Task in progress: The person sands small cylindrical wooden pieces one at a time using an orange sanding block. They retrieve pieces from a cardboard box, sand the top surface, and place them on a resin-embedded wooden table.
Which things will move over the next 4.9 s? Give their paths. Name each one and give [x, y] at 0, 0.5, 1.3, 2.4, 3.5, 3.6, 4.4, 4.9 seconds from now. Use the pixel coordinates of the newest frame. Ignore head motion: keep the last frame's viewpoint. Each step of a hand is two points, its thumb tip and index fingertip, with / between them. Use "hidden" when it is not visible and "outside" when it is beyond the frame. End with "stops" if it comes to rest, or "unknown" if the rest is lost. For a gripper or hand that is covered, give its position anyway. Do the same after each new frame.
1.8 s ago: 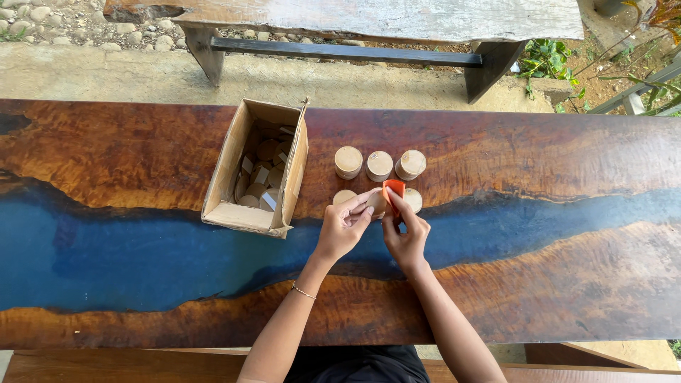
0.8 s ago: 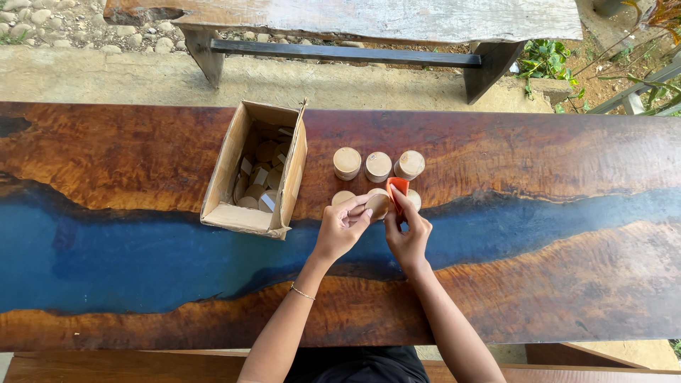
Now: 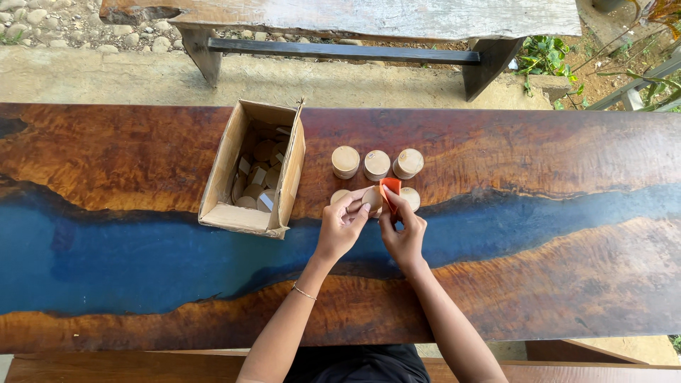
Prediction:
folded orange sandpaper: [389, 190] [394, 192] [376, 197] [385, 193] [393, 191] [394, 191] [382, 196] [377, 198]
right hand: [389, 207]/[386, 191] [390, 209]/[388, 192] [375, 216]/[372, 201] [386, 210]/[382, 195] [390, 206]/[388, 192] [388, 207]/[386, 192] [383, 213]/[377, 199] [381, 215]/[372, 203]

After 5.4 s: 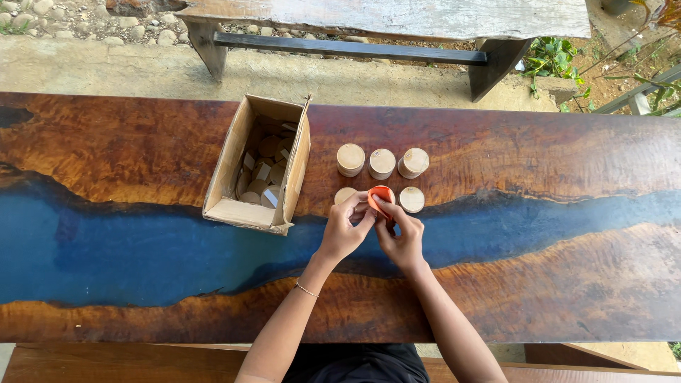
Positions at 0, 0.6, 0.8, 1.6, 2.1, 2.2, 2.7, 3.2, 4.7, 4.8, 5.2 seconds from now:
folded orange sandpaper: [380, 197] [383, 195] [397, 190] [382, 195] [382, 195] [392, 191] [390, 192] [386, 196] [394, 188] stops
small round wooden piece: [365, 205] [370, 203] [377, 200] [367, 204] [367, 203] [375, 199] [374, 200] [370, 202] [376, 197] stops
right hand: [383, 214]/[375, 204] [386, 212]/[379, 201] [395, 206]/[392, 193] [383, 214]/[377, 200] [384, 213]/[378, 199] [391, 208]/[387, 193] [391, 209]/[385, 195] [388, 214]/[383, 199] [395, 207]/[389, 192] stops

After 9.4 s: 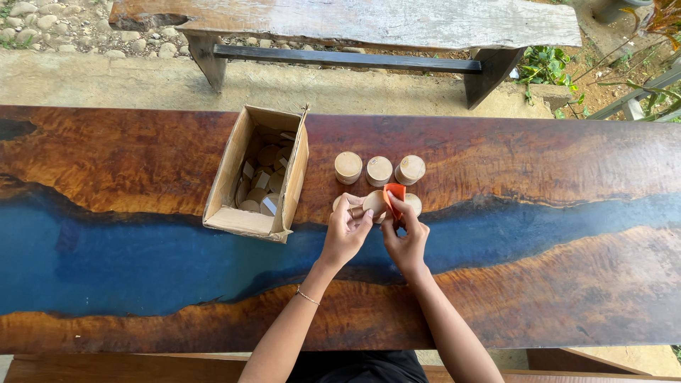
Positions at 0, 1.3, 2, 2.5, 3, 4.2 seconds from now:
folded orange sandpaper: [394, 196] [395, 196] [394, 197] [387, 199] [388, 198] [380, 202]
right hand: [391, 212]/[389, 197] [390, 213]/[389, 196] [390, 214]/[389, 196] [388, 217]/[384, 203] [388, 216]/[384, 202] [381, 221]/[375, 208]

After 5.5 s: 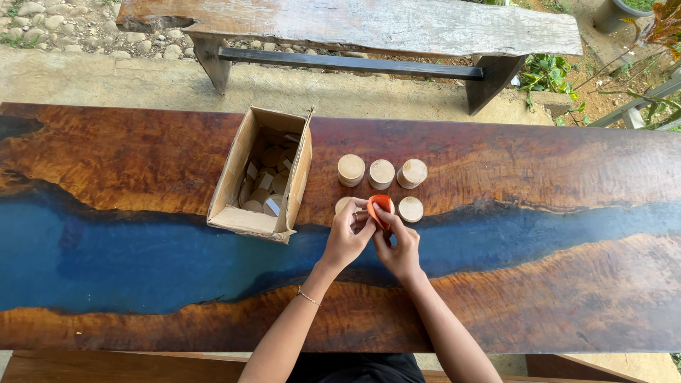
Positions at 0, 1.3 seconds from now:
folded orange sandpaper: [379, 206] [403, 198]
small round wooden piece: [363, 215] [375, 206]
right hand: [382, 226]/[375, 212] [397, 214]/[396, 198]

